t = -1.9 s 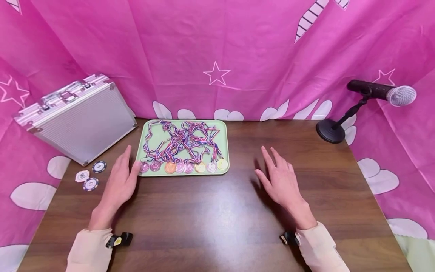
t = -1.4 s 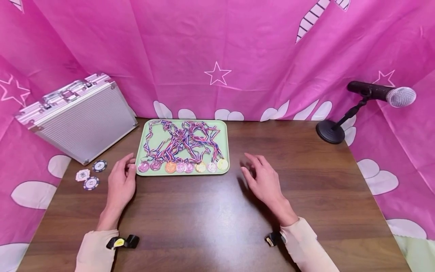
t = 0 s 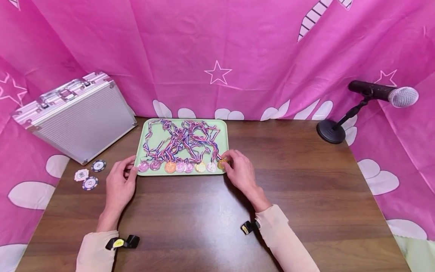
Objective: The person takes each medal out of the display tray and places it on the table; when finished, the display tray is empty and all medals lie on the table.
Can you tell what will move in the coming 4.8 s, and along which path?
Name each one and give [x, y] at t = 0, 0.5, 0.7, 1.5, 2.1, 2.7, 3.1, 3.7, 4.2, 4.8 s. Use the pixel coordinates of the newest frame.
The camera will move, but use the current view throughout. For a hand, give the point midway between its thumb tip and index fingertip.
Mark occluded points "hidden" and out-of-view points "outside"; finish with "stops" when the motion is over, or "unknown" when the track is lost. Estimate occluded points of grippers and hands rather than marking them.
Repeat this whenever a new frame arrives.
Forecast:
gold medal with striped ribbon: [222, 164] [229, 150] [237, 139] [253, 113] [245, 161] stops
right hand: [215, 159] [224, 144] [233, 134] [250, 112] [239, 157] [238, 160] [235, 161] [211, 164] [205, 165] [208, 163]

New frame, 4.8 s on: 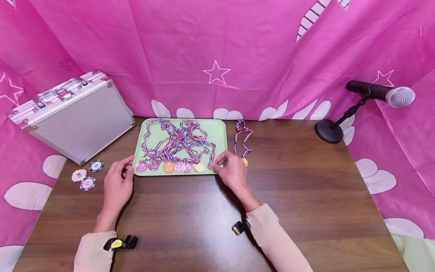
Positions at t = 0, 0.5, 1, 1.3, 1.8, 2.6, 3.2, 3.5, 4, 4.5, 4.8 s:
silver medal with striped ribbon: [212, 165] [216, 153] [222, 137] [250, 121] [274, 91] [256, 159] [252, 164] stops
right hand: [207, 163] [212, 148] [218, 131] [247, 116] [271, 88] [251, 154] [246, 161] [247, 159] [222, 163] [200, 165] [194, 165]

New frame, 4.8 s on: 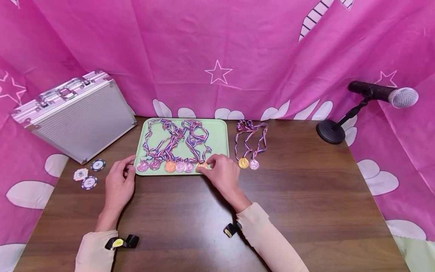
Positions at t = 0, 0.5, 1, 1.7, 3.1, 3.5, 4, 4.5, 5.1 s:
bronze medal with striped ribbon: [202, 166] [205, 164] [217, 144] [258, 104] [265, 165] stops
right hand: [196, 165] [200, 162] [214, 140] [255, 100] [260, 161] [258, 163] [257, 162] [257, 163] [227, 168]

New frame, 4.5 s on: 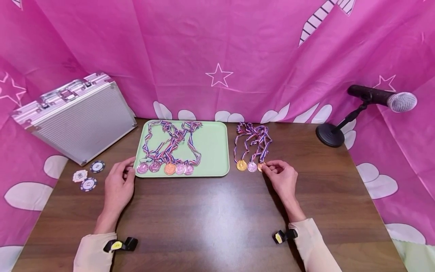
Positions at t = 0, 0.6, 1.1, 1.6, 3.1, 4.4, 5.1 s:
silver medal with striped ribbon: [189, 170] [189, 170] [189, 170] [189, 169] [233, 128] [273, 164] [272, 167]
right hand: [256, 165] [227, 170] [198, 170] [183, 168] [230, 123] [268, 159] [266, 164]

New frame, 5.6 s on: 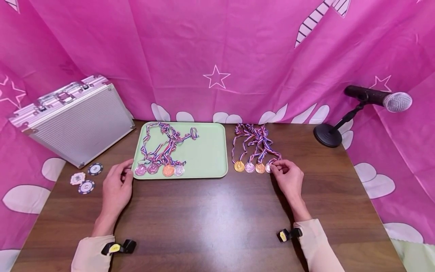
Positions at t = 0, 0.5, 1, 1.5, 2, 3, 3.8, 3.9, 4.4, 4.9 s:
silver medal with striped ribbon: [179, 171] [179, 171] [179, 171] [179, 171] [179, 170] [206, 150] [293, 96] [302, 99] [280, 149] [280, 165]
right hand: [265, 164] [248, 165] [214, 167] [187, 167] [175, 169] [202, 144] [289, 93] [296, 97] [275, 145] [275, 161]

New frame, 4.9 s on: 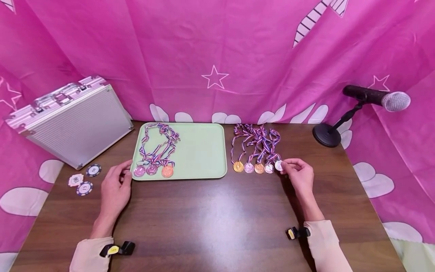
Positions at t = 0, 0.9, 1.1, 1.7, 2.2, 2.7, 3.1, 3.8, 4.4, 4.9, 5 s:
bronze medal with striped ribbon: [167, 172] [167, 172] [167, 172] [167, 172] [167, 172] [167, 172] [167, 171] [174, 168] [194, 148] [213, 137] [222, 128]
right hand: [274, 161] [278, 164] [279, 161] [241, 164] [205, 174] [179, 173] [164, 169] [171, 164] [191, 144] [210, 134] [218, 126]

